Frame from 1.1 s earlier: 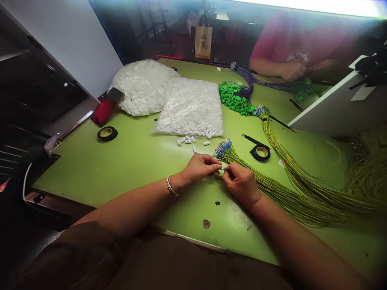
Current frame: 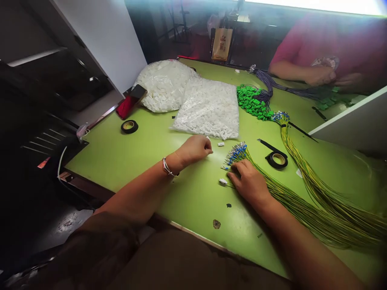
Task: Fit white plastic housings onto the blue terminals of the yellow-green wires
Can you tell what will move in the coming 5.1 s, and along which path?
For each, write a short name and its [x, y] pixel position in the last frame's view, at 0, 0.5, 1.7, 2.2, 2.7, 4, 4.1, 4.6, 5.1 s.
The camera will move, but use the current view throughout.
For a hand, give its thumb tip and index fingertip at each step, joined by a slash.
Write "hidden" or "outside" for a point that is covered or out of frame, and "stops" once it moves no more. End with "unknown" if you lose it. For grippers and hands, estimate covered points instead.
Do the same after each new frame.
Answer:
white plastic housing: hidden [210, 147] [233, 167] [236, 170] [235, 171] [224, 180] stops
white plastic housing: [221, 144] [221, 144] [221, 144] [221, 144] [221, 144] [224, 143] [225, 145] [228, 159] [229, 160]
yellow-green wire with blue terminal: [229, 169] [233, 166] [241, 169] [241, 172] [240, 172] hidden hidden [229, 182] [229, 182]
yellow-green wire with blue terminal: hidden hidden hidden hidden hidden [227, 172] [225, 171] [236, 166] [237, 165]
left hand: [210, 153]/[211, 154] [211, 150]/[212, 149] [235, 164]/[229, 164] [238, 170]/[231, 168] [234, 172]/[232, 171] [223, 146]/[227, 144] [223, 147]/[226, 149] [230, 157]/[227, 157] [230, 160]/[228, 156]
right hand: [230, 173]/[232, 170] [235, 171]/[235, 172] [240, 172]/[242, 175] [238, 173]/[239, 175] [238, 175]/[238, 176] [230, 172]/[230, 173] [228, 173]/[229, 172] [236, 167]/[239, 173] [236, 168]/[235, 166]

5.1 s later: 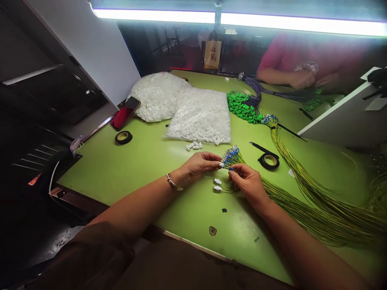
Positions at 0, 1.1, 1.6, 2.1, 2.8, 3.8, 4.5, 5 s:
white plastic housing: [221, 164] [227, 170] [226, 172] [226, 175] [211, 189] stops
white plastic housing: hidden hidden hidden hidden hidden [226, 170] [229, 173] [220, 190]
yellow-green wire with blue terminal: hidden hidden hidden hidden [228, 171] [231, 173] [232, 174] [226, 190]
left hand: [222, 164]/[221, 160] [226, 172]/[223, 168] [225, 175]/[223, 171] [224, 177]/[224, 173] [203, 147]/[203, 150] [228, 168]/[223, 169] [229, 174]/[225, 173] [223, 189]/[221, 188]
right hand: [229, 172]/[228, 170] [230, 175]/[231, 176] [230, 178]/[230, 180] [229, 177]/[230, 180] [227, 172]/[228, 175] [231, 176]/[232, 180] [230, 177]/[232, 178] [236, 171]/[234, 172]

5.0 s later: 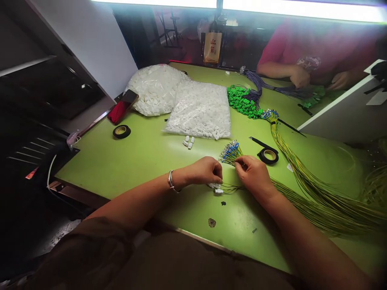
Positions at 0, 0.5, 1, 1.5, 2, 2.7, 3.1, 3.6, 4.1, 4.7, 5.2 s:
white plastic housing: [220, 184] [217, 174] [217, 174] [217, 174] [217, 174] [217, 174] hidden hidden hidden hidden hidden
white plastic housing: hidden hidden hidden [195, 139] [224, 165] [227, 166] [229, 168] [230, 169] [230, 170] [220, 178] [220, 178]
left hand: [222, 183]/[221, 182] [224, 165]/[223, 166] [222, 168]/[220, 167] [195, 146]/[194, 147] [227, 167]/[227, 163] [228, 168]/[225, 164] [229, 170]/[225, 167] [229, 170]/[226, 167] [230, 171]/[228, 169] [209, 171]/[216, 171] [215, 169]/[215, 172]
right hand: [235, 166]/[233, 167] [232, 168]/[233, 170] [228, 172]/[226, 170] [233, 170]/[230, 171] [236, 170]/[233, 172] [236, 171]/[236, 174] [237, 171]/[237, 175] [235, 172]/[235, 173] [233, 174]/[233, 176] [230, 168]/[228, 167] [229, 171]/[228, 167]

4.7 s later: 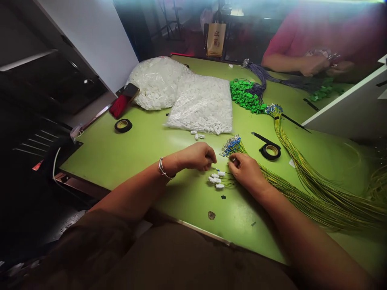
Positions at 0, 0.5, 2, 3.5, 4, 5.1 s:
white plastic housing: hidden hidden [196, 132] [225, 157] [228, 159] [231, 161]
yellow-green wire with blue terminal: hidden hidden [227, 159] [233, 159] [235, 159] [237, 160]
left hand: [210, 165]/[217, 165] [216, 163]/[216, 166] [200, 131]/[203, 131] [226, 159]/[225, 154] [230, 160]/[227, 161] [231, 162]/[230, 159]
right hand: [231, 163]/[229, 161] [230, 165]/[229, 162] [230, 163]/[228, 162] [235, 163]/[235, 166] [233, 163]/[232, 162] [234, 163]/[233, 168]

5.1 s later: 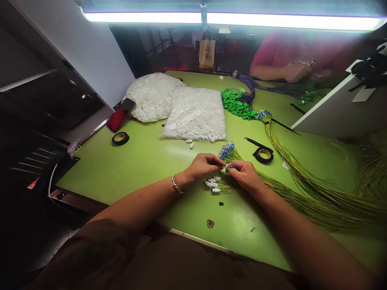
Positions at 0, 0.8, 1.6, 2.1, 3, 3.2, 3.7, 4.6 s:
white plastic housing: [226, 167] [227, 166] [226, 165] [226, 166] [226, 167] [218, 188] [214, 179] [214, 179]
white plastic housing: hidden hidden hidden hidden hidden [191, 145] [195, 144] [223, 165]
yellow-green wire with blue terminal: [232, 166] [230, 164] [233, 163] [234, 165] [232, 166] [224, 189] hidden hidden
left hand: [226, 168]/[225, 165] [228, 168]/[226, 165] [227, 167]/[224, 163] [227, 170]/[226, 167] [226, 170]/[226, 168] [220, 189]/[223, 186] [193, 145]/[195, 146] [222, 165]/[222, 163]

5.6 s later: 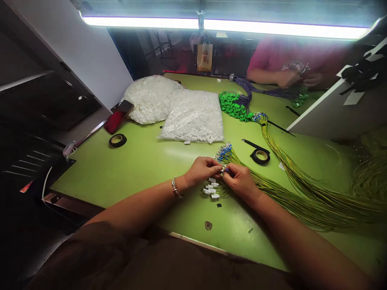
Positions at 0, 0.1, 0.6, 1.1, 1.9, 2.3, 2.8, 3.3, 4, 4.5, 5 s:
white plastic housing: [223, 169] [222, 169] [222, 169] [211, 177] [211, 177] [211, 177] [211, 177] [211, 177] hidden hidden hidden
white plastic housing: [187, 143] [187, 143] [187, 143] [188, 142] [214, 161] [218, 164] [222, 168] [223, 167] [223, 168] [220, 166] [220, 166]
left hand: [226, 169]/[222, 169] [225, 169]/[222, 169] [222, 170]/[220, 172] [188, 143]/[191, 144] [211, 161]/[214, 159] [220, 165]/[219, 162] [223, 170]/[222, 167] [222, 169]/[221, 165] [223, 172]/[222, 170] [219, 171]/[220, 161] [218, 178]/[220, 163]
right hand: [224, 173]/[227, 178] [224, 173]/[227, 177] [224, 172]/[226, 176] [223, 167]/[224, 169] [227, 170]/[227, 173] stops

